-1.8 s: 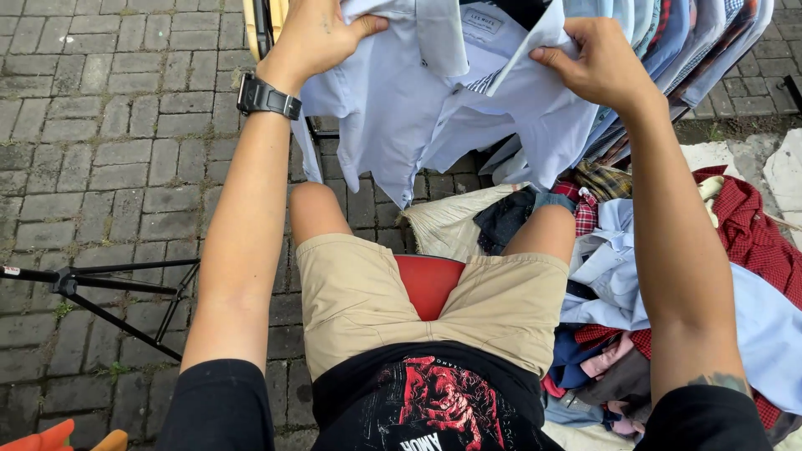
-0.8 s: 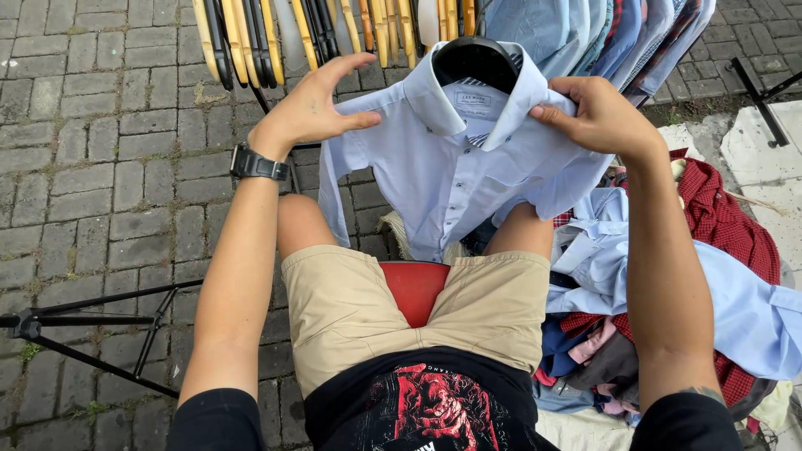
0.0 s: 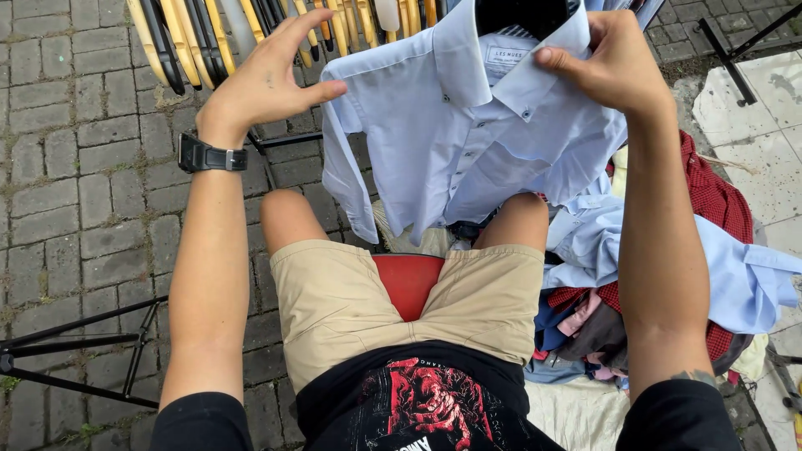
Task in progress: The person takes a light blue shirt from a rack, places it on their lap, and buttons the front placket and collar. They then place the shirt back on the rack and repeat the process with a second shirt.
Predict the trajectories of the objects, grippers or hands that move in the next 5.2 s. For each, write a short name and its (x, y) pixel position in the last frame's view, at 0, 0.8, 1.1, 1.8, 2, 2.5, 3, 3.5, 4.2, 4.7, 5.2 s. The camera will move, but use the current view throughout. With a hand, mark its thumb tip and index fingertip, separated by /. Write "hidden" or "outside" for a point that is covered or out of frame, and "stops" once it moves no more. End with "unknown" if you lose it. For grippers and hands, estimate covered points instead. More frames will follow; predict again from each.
light blue shirt with dark buttons: (474, 132) (450, 190) (482, 191) (496, 97) (506, 105) (516, 121) (518, 131) (514, 145) (500, 79) (461, 29) (465, 33)
black plastic hanger: (524, 13) (487, 104) (516, 87) outside outside outside (518, 11) (510, 18) outside outside outside
left hand: (335, 89)/(326, 18) (434, 108)/(440, 96) (464, 105)/(497, 69) outside outside outside outside outside outside outside outside
right hand: (532, 55)/(548, 57) (518, 202)/(519, 204) (544, 189)/(546, 193) (532, 38)/(540, 56) (550, 46)/(549, 56) (577, 72)/(568, 72) (578, 87)/(575, 85) (568, 104)/(570, 117) (544, 14)/(555, 27) outside outside

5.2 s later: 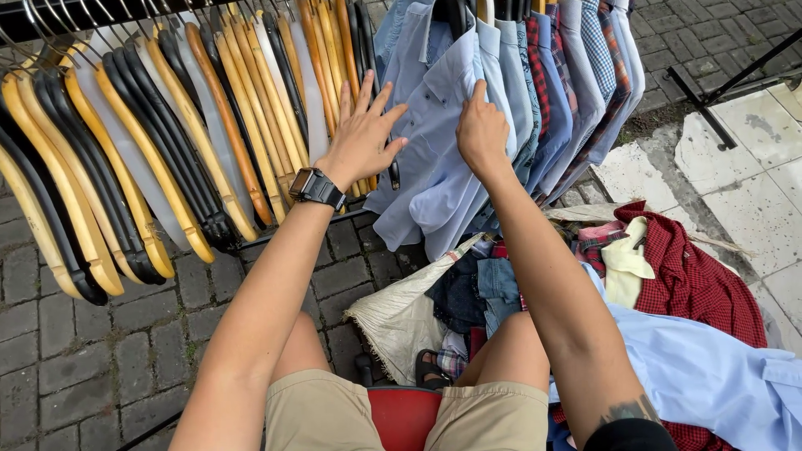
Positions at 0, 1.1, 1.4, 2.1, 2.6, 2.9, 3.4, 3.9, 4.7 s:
light blue shirt with dark buttons: (432, 150) (384, 412) stops
light blue shirt with white collar: (695, 376) (695, 376) (695, 376) (695, 376) (682, 383) (692, 381) (703, 385) (725, 394) outside
left hand: (407, 141)/(409, 108) (398, 154)/(399, 132) (403, 175)/(403, 151) (520, 265)/(537, 257) (574, 371)/(571, 333) (567, 365)/(542, 322) (594, 359)/(603, 352) (562, 300)/(575, 297) (253, 437)/(176, 391)
right hand: (467, 104)/(478, 93) (480, 118)/(466, 77) (490, 155)/(477, 120) (582, 244)/(574, 207) (629, 397)/(636, 386) (625, 414)/(637, 411) (606, 381)/(631, 386) (659, 358)/(660, 335) (372, 382)/(365, 339)

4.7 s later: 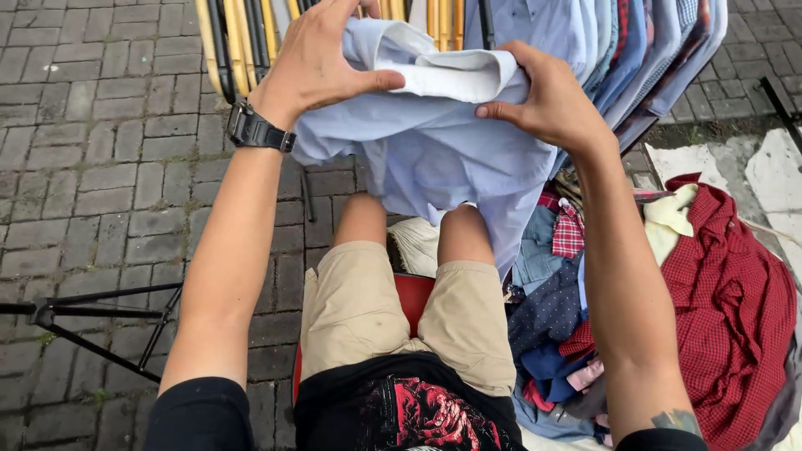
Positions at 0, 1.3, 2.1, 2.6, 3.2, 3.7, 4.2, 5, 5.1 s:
light blue shirt with white collar: (439, 138) (383, 255) (377, 258) (376, 259) (369, 258) (358, 264) (367, 252) (375, 248) (374, 246)
left hand: (391, 102)/(362, 29) (394, 332)/(389, 330) (397, 313)/(396, 320) (382, 332)/(366, 328) (374, 301)/(375, 311) (366, 304)/(360, 315) (357, 282)/(349, 284) (363, 251)/(367, 265) (363, 252)/(368, 267)
right hand: (485, 103)/(492, 66) (409, 337)/(408, 324) (404, 322)/(398, 328) (403, 327)/(400, 322) (388, 311)/(387, 306) (397, 292)/(399, 296) (370, 290)/(373, 266) (373, 262)/(367, 259) (372, 263)/(367, 259)

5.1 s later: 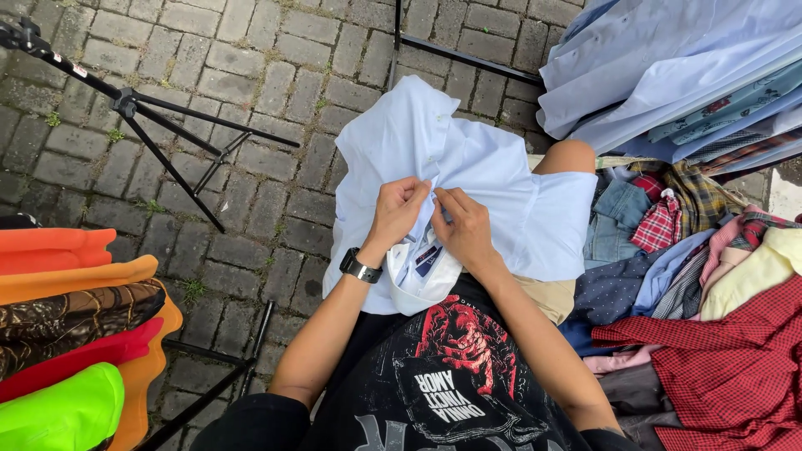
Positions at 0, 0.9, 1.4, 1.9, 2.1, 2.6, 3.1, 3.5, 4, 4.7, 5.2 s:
light blue shirt with white collar: (451, 182) (442, 204) (438, 199) (439, 201) (437, 200) (439, 195) (437, 198) (435, 199) (438, 196) (436, 200) (426, 197)
left hand: (426, 187)/(428, 204) (408, 165)/(400, 173) (372, 149)/(372, 163) (418, 122)/(397, 133) (407, 115)/(395, 130) (367, 115)/(373, 131) (382, 132)/(379, 128) (386, 115)/(387, 126) (392, 113)/(393, 131) (407, 112)/(392, 110) (398, 103)/(402, 91)
right hand: (438, 200)/(433, 195) (418, 178)/(411, 168) (435, 151)/(440, 181) (416, 128)/(422, 135) (414, 128)/(422, 140) (419, 128)/(428, 147) (389, 140)/(403, 129) (388, 133)/(401, 149) (413, 120)/(411, 138) (414, 120)/(429, 100) (418, 104)/(437, 131)

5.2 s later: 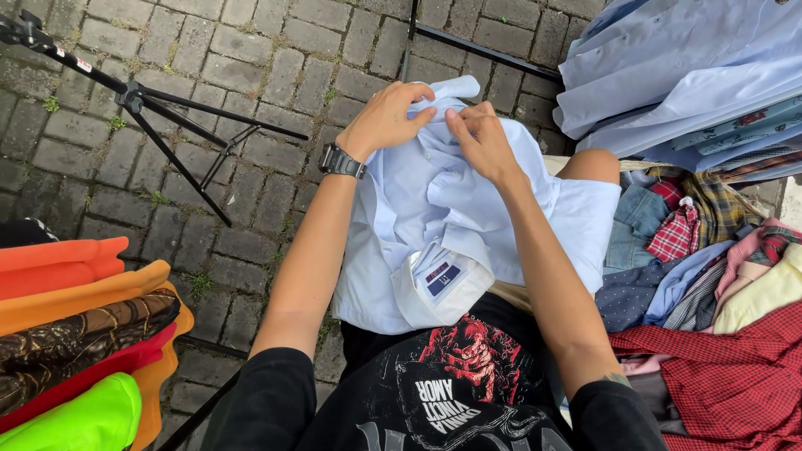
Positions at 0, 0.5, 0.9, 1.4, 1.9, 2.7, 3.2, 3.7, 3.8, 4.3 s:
light blue shirt with white collar: (451, 213) (459, 212) (456, 215) (458, 217) (462, 215) (455, 210) (453, 194) (478, 215) (480, 218) (493, 224)
left hand: (426, 115)/(431, 101) (424, 111)/(414, 125) (417, 110)/(412, 131) (424, 105)/(421, 122) (436, 108)/(435, 109) (403, 127)/(398, 117) (384, 102)/(353, 48) (414, 286)/(412, 282) (403, 260)/(402, 259) (340, 196)/(353, 187)
right hand: (449, 118)/(466, 145) (421, 128)/(432, 139) (425, 127)/(433, 147) (425, 125)/(432, 144) (442, 122)/(436, 140) (457, 152)/(470, 137) (516, 139)/(539, 105) (526, 253)/(509, 239) (566, 257)/(548, 237) (480, 320)/(507, 319)

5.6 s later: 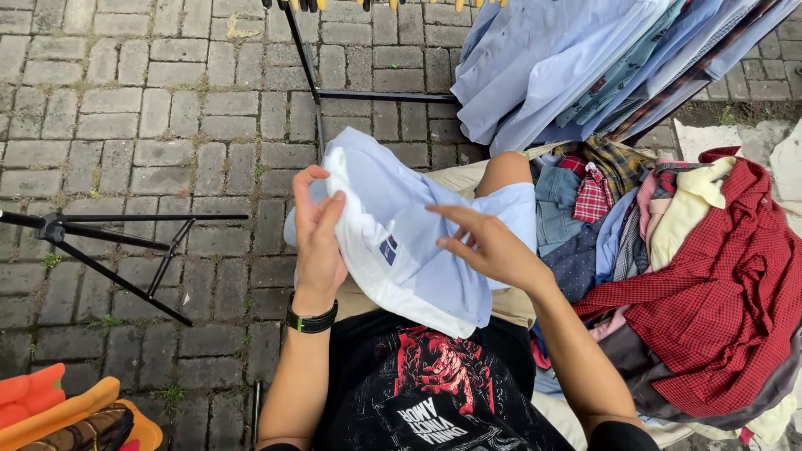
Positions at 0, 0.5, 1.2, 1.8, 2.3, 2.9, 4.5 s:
light blue shirt with white collar: (414, 238) (396, 214) (380, 31) (459, 36) (435, 161) (438, 240) (465, 199)
left hand: (341, 199)/(333, 177) (401, 231)/(354, 153) outside outside (237, 151)/(270, 130) (313, 152)/(312, 150) (498, 31)/(517, 24)
right hand: (443, 243)/(438, 219) (400, 63)/(395, 69) outside outside (666, 184)/(645, 191) (582, 175)/(581, 179) outside

